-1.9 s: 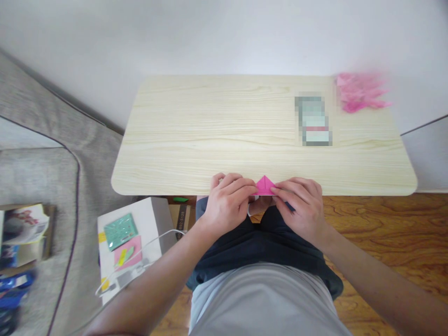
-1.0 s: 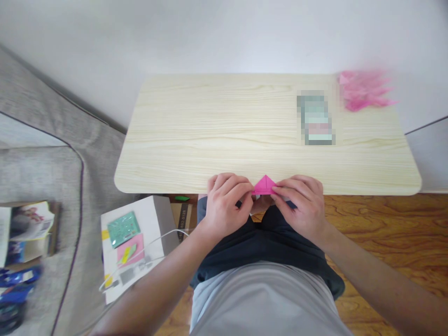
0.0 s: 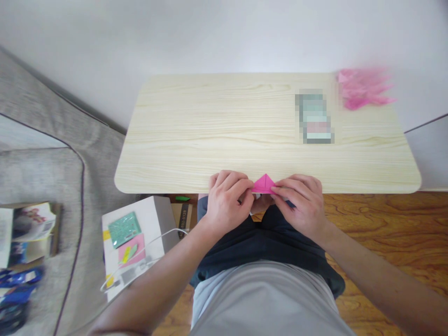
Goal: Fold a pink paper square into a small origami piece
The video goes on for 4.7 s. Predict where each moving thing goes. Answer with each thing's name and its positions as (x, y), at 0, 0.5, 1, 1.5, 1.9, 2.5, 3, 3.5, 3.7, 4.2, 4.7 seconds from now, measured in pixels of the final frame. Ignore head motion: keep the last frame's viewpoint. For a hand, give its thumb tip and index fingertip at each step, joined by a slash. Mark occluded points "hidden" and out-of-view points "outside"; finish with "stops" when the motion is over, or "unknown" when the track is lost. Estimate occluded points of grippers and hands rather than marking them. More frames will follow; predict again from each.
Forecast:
folded bright pink paper: (265, 185) (264, 188) (268, 196) (270, 197) (273, 196) (271, 187) (275, 190) (276, 195) (277, 196) (277, 181) (281, 172)
left hand: (248, 190)/(254, 189) (253, 196)/(257, 194) (259, 192)/(260, 190) (256, 190)/(260, 192) (261, 198)/(264, 196) (263, 189)/(261, 188) (274, 190)/(276, 191) (278, 192)/(276, 190) (277, 189)/(276, 192) (268, 190)/(274, 186) (274, 191)/(279, 180)
right hand: (276, 195)/(273, 191) (277, 198)/(273, 196) (279, 193)/(277, 190) (283, 193)/(282, 191) (283, 191)/(282, 195) (285, 194)/(282, 189) (287, 195)/(277, 189) (285, 196)/(274, 191) (282, 197)/(274, 192) (286, 185)/(285, 182) (283, 186)/(275, 181)

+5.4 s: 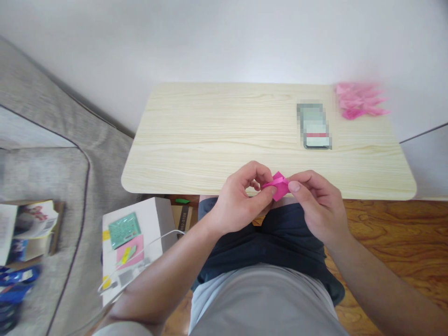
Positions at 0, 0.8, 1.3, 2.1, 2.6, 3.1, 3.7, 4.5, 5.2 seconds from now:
folded bright pink paper: (279, 186) (277, 193) (276, 193) (272, 186) (273, 182) (272, 185) (272, 189) stops
left hand: (280, 189)/(273, 186) (280, 189)/(275, 186) (282, 194)/(277, 181) (271, 176)/(273, 174) (268, 185)/(272, 187) (265, 194)/(273, 189) (267, 195)/(269, 193) (266, 189)/(264, 192) (266, 185)/(261, 189)
right hand: (288, 185)/(286, 186) (282, 193)/(284, 190) (283, 187)/(282, 191) (276, 191)/(275, 184) (277, 205)/(274, 188) (280, 208)/(271, 194) (281, 197)/(276, 193) (274, 188)/(277, 188) (272, 183)/(279, 187)

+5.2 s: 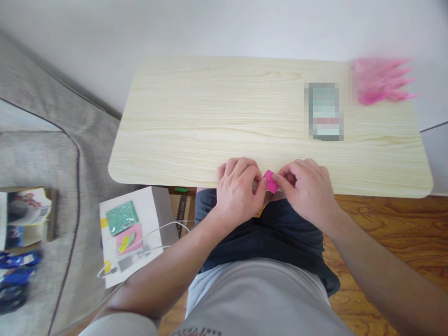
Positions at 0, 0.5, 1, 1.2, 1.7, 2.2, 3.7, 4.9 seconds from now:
folded bright pink paper: (270, 182) (273, 182) (271, 194) (276, 191) (279, 193) (280, 185) (289, 154) (261, 86)
left hand: (267, 178)/(261, 183) (265, 182)/(270, 177) (262, 196)/(273, 192) (273, 196)/(276, 193) (277, 186)/(276, 189) (276, 184)/(273, 181) (282, 156)/(284, 154) (260, 81)/(257, 86)
right hand: (273, 176)/(281, 180) (279, 177)/(282, 177) (281, 200)/(274, 195) (283, 195)/(281, 190) (289, 190)/(286, 187) (289, 190)/(291, 180) (290, 162)/(294, 155) (259, 83)/(264, 87)

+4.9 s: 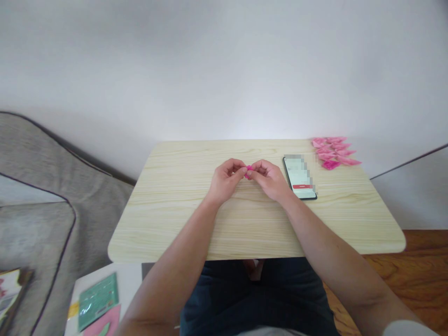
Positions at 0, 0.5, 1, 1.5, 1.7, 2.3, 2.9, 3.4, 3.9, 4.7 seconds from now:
folded bright pink paper: (249, 172) (251, 178) (258, 195) (259, 206) (262, 205) (260, 212) (261, 213) (258, 214) (259, 213) (263, 212)
left hand: (248, 169)/(246, 170) (251, 176)/(248, 175) (257, 195)/(255, 194) (256, 204)/(256, 203) (259, 204)/(260, 202) (257, 216)/(265, 212) (256, 214)/(261, 211) (249, 209)/(251, 210) (256, 216)/(255, 212) (259, 214)/(260, 213)
right hand: (247, 172)/(251, 171) (248, 185)/(253, 173) (253, 199)/(257, 190) (257, 209)/(257, 199) (259, 206)/(259, 198) (260, 214)/(259, 211) (263, 214)/(260, 213) (264, 212)/(259, 210) (261, 214)/(260, 211) (262, 213)/(267, 210)

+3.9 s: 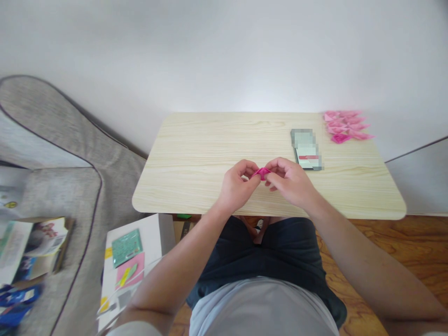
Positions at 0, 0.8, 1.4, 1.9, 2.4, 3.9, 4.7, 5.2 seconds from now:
folded bright pink paper: (262, 174) (266, 173) (268, 181) (269, 180) (267, 175) (269, 181) (266, 185) (266, 187)
left hand: (260, 176)/(259, 173) (263, 174)/(264, 173) (260, 178)/(264, 176) (264, 175)/(267, 169) (264, 174)/(265, 176) (266, 176)/(264, 178) (262, 179)/(266, 180) (256, 185)/(261, 188)
right hand: (265, 174)/(264, 172) (266, 174)/(270, 172) (270, 174)/(266, 177) (272, 175)/(267, 176) (269, 172)/(272, 181) (275, 179)/(273, 181) (268, 180)/(271, 183) (268, 184)/(269, 185)

